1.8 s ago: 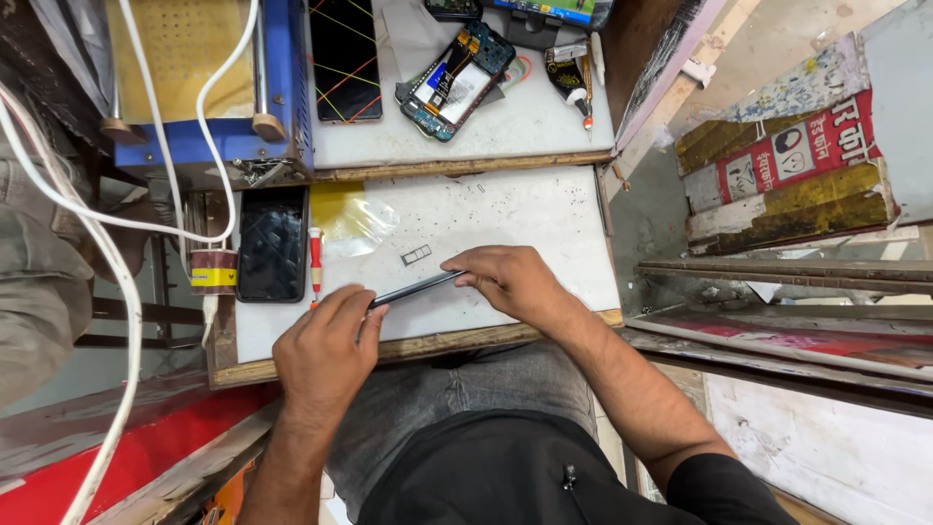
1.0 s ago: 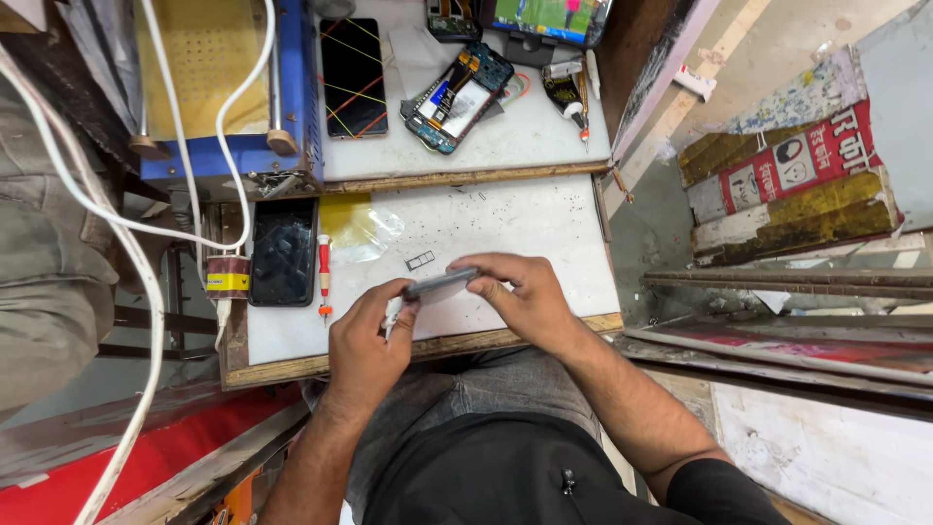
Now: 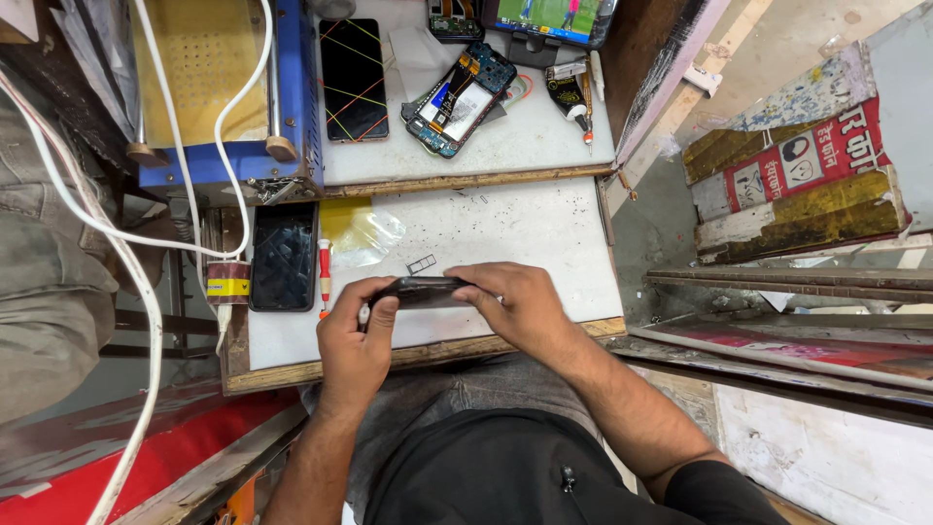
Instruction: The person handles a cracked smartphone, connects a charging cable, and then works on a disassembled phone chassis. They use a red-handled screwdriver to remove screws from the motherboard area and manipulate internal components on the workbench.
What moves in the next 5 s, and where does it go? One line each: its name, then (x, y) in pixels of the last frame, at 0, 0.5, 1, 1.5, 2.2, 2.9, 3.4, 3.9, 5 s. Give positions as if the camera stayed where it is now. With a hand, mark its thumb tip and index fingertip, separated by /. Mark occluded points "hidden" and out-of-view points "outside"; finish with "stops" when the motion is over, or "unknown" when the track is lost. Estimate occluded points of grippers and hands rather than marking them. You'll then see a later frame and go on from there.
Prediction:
cracked black smartphone: (424, 292) (430, 295) (444, 286) (455, 282) (460, 281) (464, 248) (456, 281) (497, 252) (482, 282)
white charging cable: (363, 314) (337, 351) (312, 388) (319, 389) (333, 387) (375, 297) (412, 298) (370, 282) (397, 270)
left hand: (401, 297)/(395, 280) (423, 306)/(418, 288) (427, 299)/(419, 281) (426, 290)/(416, 276) (433, 288)/(419, 275) (410, 280)/(389, 254) (442, 286)/(433, 292) (391, 264)/(385, 251) (418, 252)/(424, 240)
right hand: (455, 294)/(449, 271) (440, 304)/(433, 287) (472, 290)/(460, 271) (482, 277)/(475, 264) (484, 285)/(480, 264) (494, 284)/(498, 265) (452, 302)/(440, 285) (492, 258)/(477, 248) (476, 280)/(464, 240)

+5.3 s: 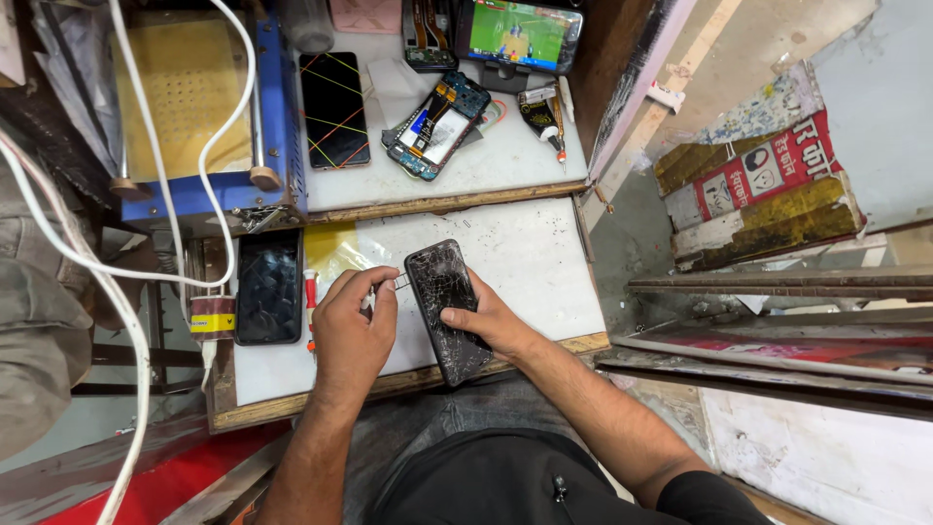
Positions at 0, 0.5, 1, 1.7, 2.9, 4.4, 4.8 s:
cracked black smartphone: (448, 312) (447, 315) (454, 315) (447, 313) (446, 327) (451, 285) (461, 274)
white charging cable: (369, 303) (361, 307) (359, 303) (377, 304) (391, 376) (385, 388) (393, 327)
left hand: (387, 283)/(393, 270) (389, 290)/(390, 279) (391, 284)/(391, 285) (402, 276)/(402, 294) (406, 293)/(406, 309) (396, 317)/(401, 307) (404, 325)/(411, 306)
right hand: (444, 313)/(433, 272) (443, 314)/(434, 274) (450, 314)/(442, 277) (444, 317)/(447, 271) (444, 331)/(440, 281) (469, 289)/(469, 253) (473, 286)/(476, 245)

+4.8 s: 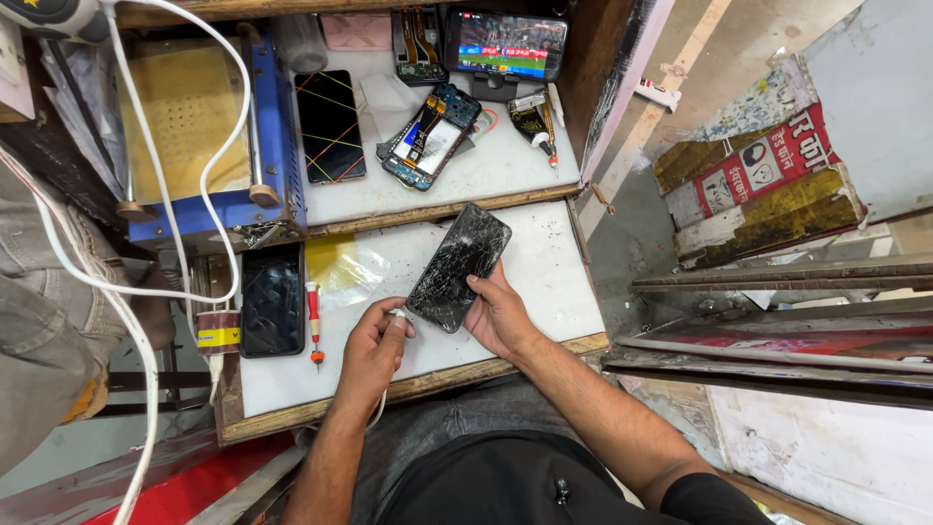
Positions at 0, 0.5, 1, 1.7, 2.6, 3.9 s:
cracked black smartphone: (458, 268) (458, 264) (454, 265) (452, 262) (448, 277) (344, 298)
white charging cable: (392, 324) (409, 321) (407, 321) (408, 321) (367, 403) (367, 403)
red-handled screwdriver: (313, 322) (313, 322) (313, 322) (313, 322) (474, 216) (553, 112)
left hand: (403, 321)/(410, 302) (417, 328)/(420, 314) (417, 329)/(411, 315) (420, 327)/(404, 295) (472, 231)/(472, 212) (370, 350)/(318, 306)
right hand: (470, 280)/(471, 239) (468, 274)/(470, 244) (461, 279)/(466, 244) (457, 277)/(456, 252) (442, 285)/(436, 254) (439, 300)/(425, 270)

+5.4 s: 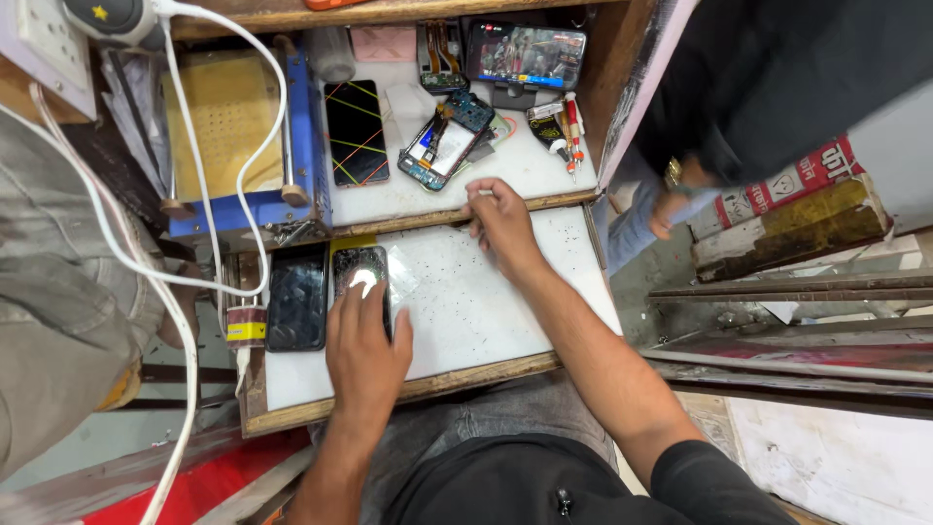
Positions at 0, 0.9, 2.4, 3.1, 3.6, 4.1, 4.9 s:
cracked black smartphone: (360, 292) (363, 300) (363, 300) (369, 295) (325, 298) (320, 309) (320, 309)
disassembled phone chassis: (445, 140) (444, 135) (460, 286) (457, 289) (457, 289) (479, 283) (484, 283)
light green phone back cover: hidden (483, 129) (483, 129) (483, 129) (483, 129) (483, 129) (455, 175)
small black speaker cover: hidden hidden (427, 155) (427, 155) (427, 155) (427, 155) (419, 200)
left hand: (403, 314)/(378, 283) (446, 178)/(424, 118) (472, 341)/(438, 312) (403, 337)/(363, 299) (346, 346)/(315, 311) (463, 323)/(459, 294) (439, 235)/(430, 234)
right hand: (467, 190)/(464, 184) (480, 306)/(484, 251) (517, 289)/(522, 244) (499, 291)/(492, 256) (494, 297)/(486, 259) (514, 284)/(502, 248) (514, 280)/(502, 251)

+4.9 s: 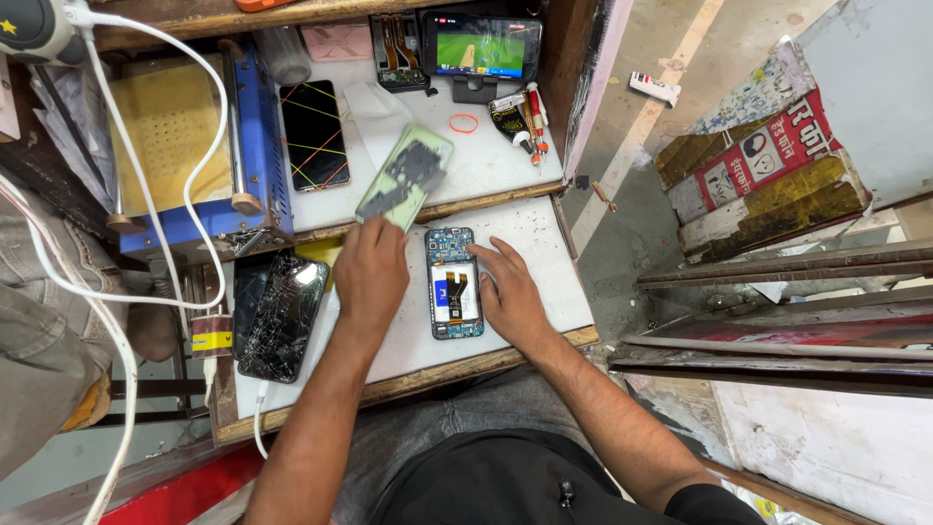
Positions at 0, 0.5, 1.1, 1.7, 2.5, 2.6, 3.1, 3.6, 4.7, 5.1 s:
light green phone back cover: (404, 179) (360, 313) (369, 297) stops
small black speaker cover: (382, 203) (347, 341) (365, 321) (367, 317) (375, 315) (375, 316) (372, 319) (359, 313) (422, 324) (444, 327)
left hand: (407, 237)/(397, 236) (378, 370)/(370, 371) (366, 335)/(347, 319) (370, 332)/(361, 313) (363, 332)/(373, 306) (364, 332)/(375, 307) (364, 333)/(367, 315) (359, 326)/(358, 303) (424, 344)/(424, 318) (434, 343)/(433, 314)
right hand: (486, 278)/(472, 249) (489, 284)/(465, 248) (478, 297)/(464, 250) (485, 288)/(473, 255) (474, 348)/(470, 294) (469, 348)/(463, 295) (457, 344)/(461, 296) (451, 333)/(443, 306) (459, 337)/(452, 311) (468, 328)/(458, 308)

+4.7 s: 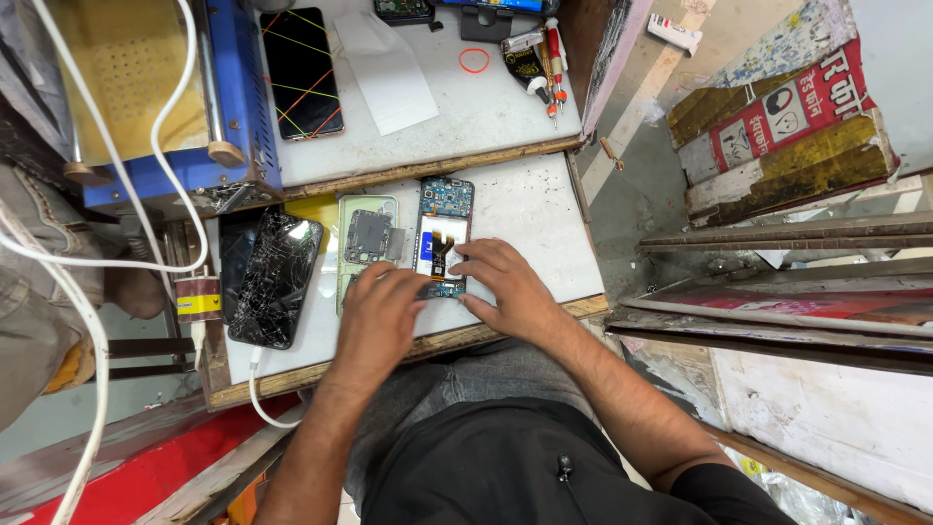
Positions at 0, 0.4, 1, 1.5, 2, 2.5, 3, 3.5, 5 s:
small black speaker cover: (423, 285) (446, 289) (445, 292) (446, 290) (443, 287) (444, 284) (449, 285) (444, 288) hidden
left hand: (425, 305)/(425, 278) (435, 304)/(435, 274) (420, 300)/(427, 281) (421, 302)/(425, 284) (418, 305)/(427, 284) (425, 302)/(429, 283) (437, 306)/(438, 281) (457, 320)/(452, 285) (481, 350)/(461, 302)
right hand: (462, 298)/(455, 271) (471, 290)/(461, 268) (468, 298)/(462, 285) (466, 303)/(466, 294) (466, 294)/(465, 284) (468, 287)/(467, 278) (473, 288)/(469, 277) (466, 296)/(469, 284) (407, 279)/(399, 270)

